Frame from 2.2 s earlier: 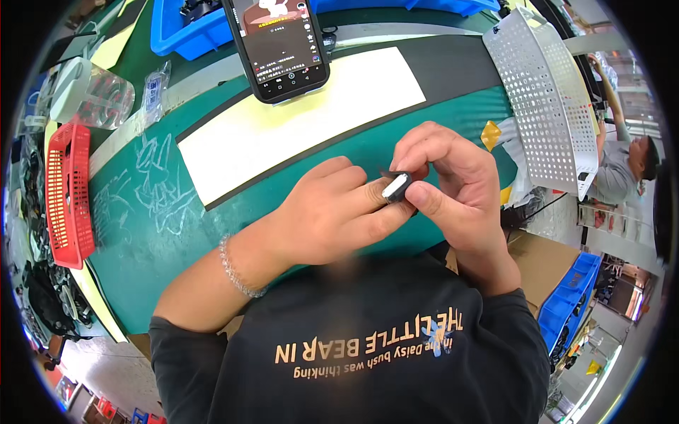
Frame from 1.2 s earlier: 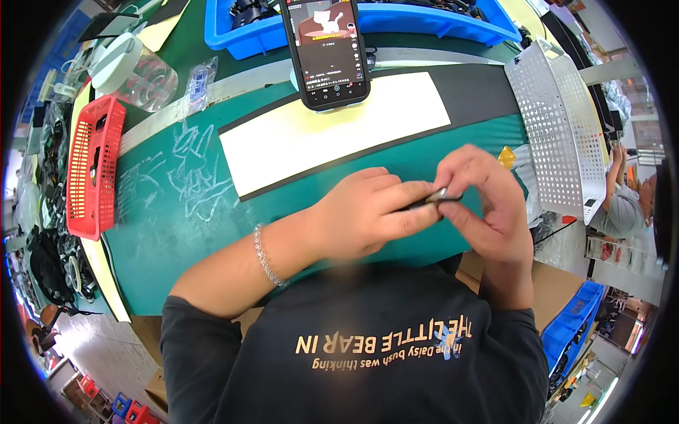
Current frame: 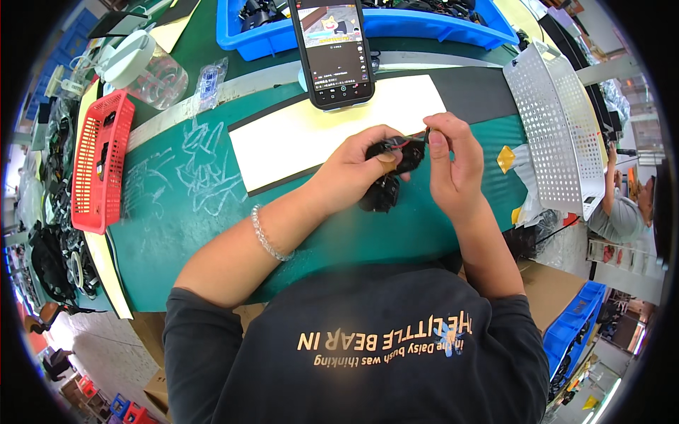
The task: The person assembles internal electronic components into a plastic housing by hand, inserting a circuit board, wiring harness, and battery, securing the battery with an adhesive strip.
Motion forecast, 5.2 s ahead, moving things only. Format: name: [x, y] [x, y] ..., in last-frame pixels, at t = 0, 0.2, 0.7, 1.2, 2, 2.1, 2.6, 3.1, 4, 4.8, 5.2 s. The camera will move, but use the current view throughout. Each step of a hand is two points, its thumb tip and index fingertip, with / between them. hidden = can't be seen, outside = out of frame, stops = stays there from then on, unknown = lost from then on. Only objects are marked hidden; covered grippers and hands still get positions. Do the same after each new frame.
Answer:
black plastic housing with wired battery: [393, 161] [378, 141] [391, 139] [392, 151] [382, 137] [377, 136] [359, 119] [366, 124] [378, 139] [373, 130] [376, 136]
left hand: [400, 155]/[410, 143] [383, 138]/[386, 126] [392, 150]/[400, 128] [396, 159]/[401, 136] [380, 148]/[377, 127] [376, 145]/[373, 118] [363, 123]/[358, 103] [367, 128]/[361, 107] [382, 138]/[383, 127] [379, 127]/[381, 119] [387, 128]/[390, 115]
right hand: [431, 132]/[424, 119] [422, 137]/[416, 124] [424, 123]/[419, 117] [407, 125]/[411, 124] [401, 137]/[411, 126] [401, 143]/[414, 137] [388, 129]/[406, 108] [404, 131]/[407, 124] [388, 125]/[382, 113] [389, 128]/[389, 113] [388, 128]/[395, 116]

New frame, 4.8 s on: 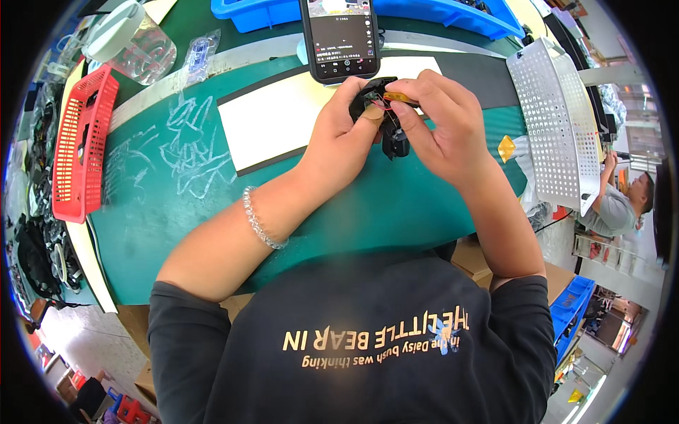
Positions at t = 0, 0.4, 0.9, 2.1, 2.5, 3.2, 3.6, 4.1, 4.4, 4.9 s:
black plastic housing with wired battery: [379, 108] [382, 115] [389, 119] [386, 128] [387, 132] [396, 130] [396, 131] [399, 133] [576, 73] hidden
left hand: [385, 105]/[386, 97] [394, 107]/[396, 93] [399, 114]/[405, 101] [379, 122]/[388, 119] [386, 132]/[395, 125] [399, 135]/[397, 122] [400, 136]/[393, 128] [394, 142]/[388, 124] [393, 159]/[392, 139] [395, 155]/[394, 147]
right hand: [397, 107]/[398, 90] [395, 106]/[404, 94] [405, 110]/[411, 97] [399, 108]/[402, 102] [408, 125]/[409, 113] [414, 124]/[418, 114] [411, 124]/[404, 127] [400, 141]/[408, 128] [590, 63]/[576, 59] [525, 58]/[517, 64]

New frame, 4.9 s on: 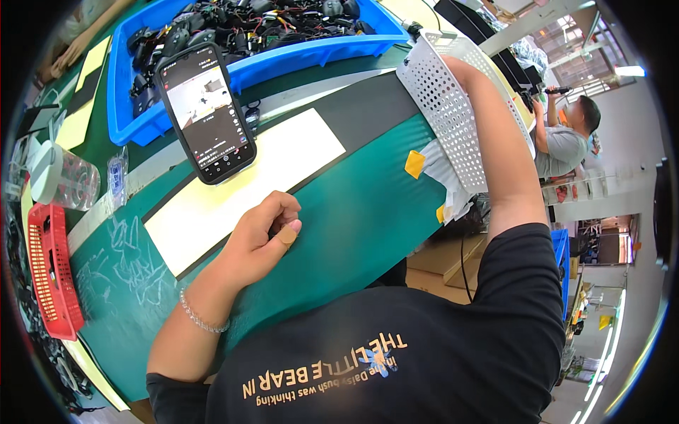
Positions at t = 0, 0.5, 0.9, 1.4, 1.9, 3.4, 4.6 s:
black adhesive strip sheet with yellow backing: [278, 159] [278, 159] [281, 153] [289, 146] [289, 151] [268, 184] [262, 175]
left hand: [296, 224]/[295, 216] [300, 226]/[297, 218] [308, 222]/[302, 218] [286, 220]/[290, 198] [275, 223]/[287, 200] [288, 224]/[293, 195] [260, 236]/[264, 219]
right hand: [419, 61]/[414, 68] [360, 131]/[356, 109] [348, 159]/[340, 156] [312, 115]/[312, 92] [310, 114]/[308, 100] [298, 145]/[300, 125] [404, 140]/[406, 117]

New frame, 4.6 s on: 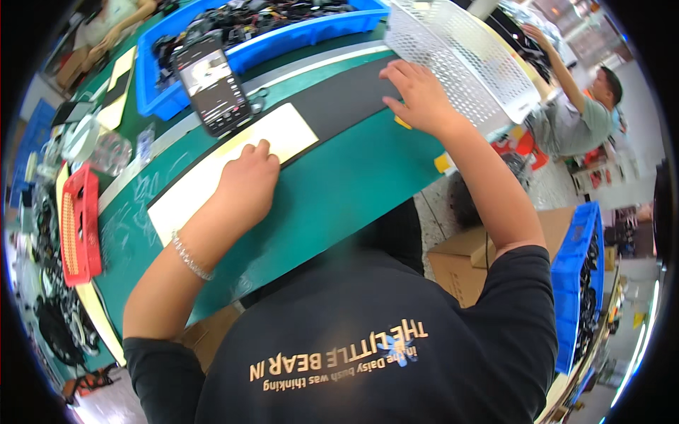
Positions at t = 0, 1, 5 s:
black adhesive strip sheet with yellow backing: [272, 143] [269, 157] [239, 172]
left hand: [260, 184]/[264, 169] [236, 216]/[239, 207] unknown
right hand: [394, 95]/[390, 73] [310, 128]/[308, 100] [278, 32]/[286, 23]

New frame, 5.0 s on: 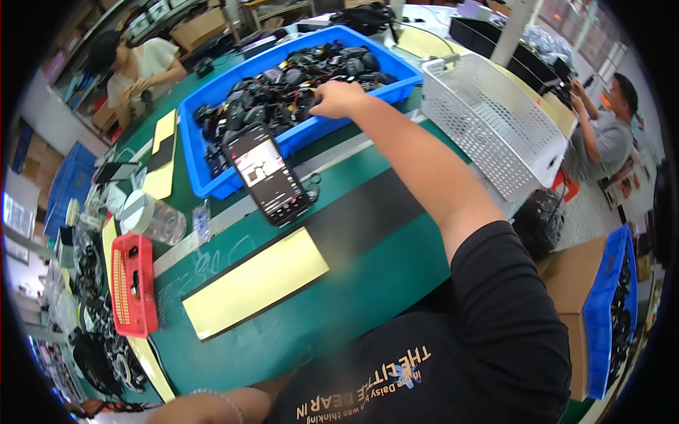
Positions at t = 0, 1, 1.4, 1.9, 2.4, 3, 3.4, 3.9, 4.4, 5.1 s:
black plastic housing with wired battery: hidden [336, 81] [331, 240] [315, 259] [319, 257] [320, 264] [333, 263] [343, 275] [307, 249] [300, 241]
right hand: [316, 111]/[321, 100] [347, 64]/[334, 68] [332, 242]/[326, 227] [352, 294]/[335, 295] [361, 288]/[344, 287] [356, 268]/[349, 251] [358, 256]/[348, 240] [313, 242]/[312, 238] [325, 258]/[317, 247] [314, 267]/[311, 258]

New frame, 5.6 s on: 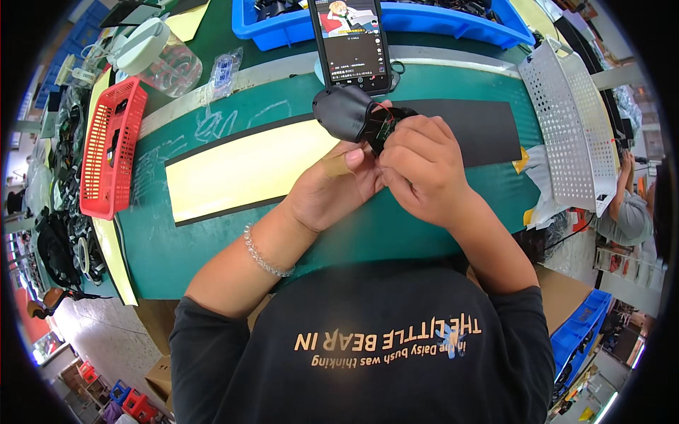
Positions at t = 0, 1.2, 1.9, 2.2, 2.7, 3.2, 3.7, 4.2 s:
black plastic housing with wired battery: [366, 119] [419, 116] [427, 179] [428, 173] [406, 164] [382, 154] [386, 157] [390, 160]
left hand: [357, 151]/[389, 111] [356, 140]/[366, 134] [390, 179]/[410, 176] [382, 157]/[384, 161] [396, 176]/[400, 157] [380, 151]/[387, 138] [384, 157]/[389, 141] [385, 160]/[389, 140]
right hand: [389, 162]/[388, 161] [440, 116]/[440, 114] [446, 158]/[447, 158] [443, 166]/[440, 164] [414, 155]/[403, 157] [401, 178]/[400, 163] [422, 159]/[417, 155] [418, 144]/[413, 144]

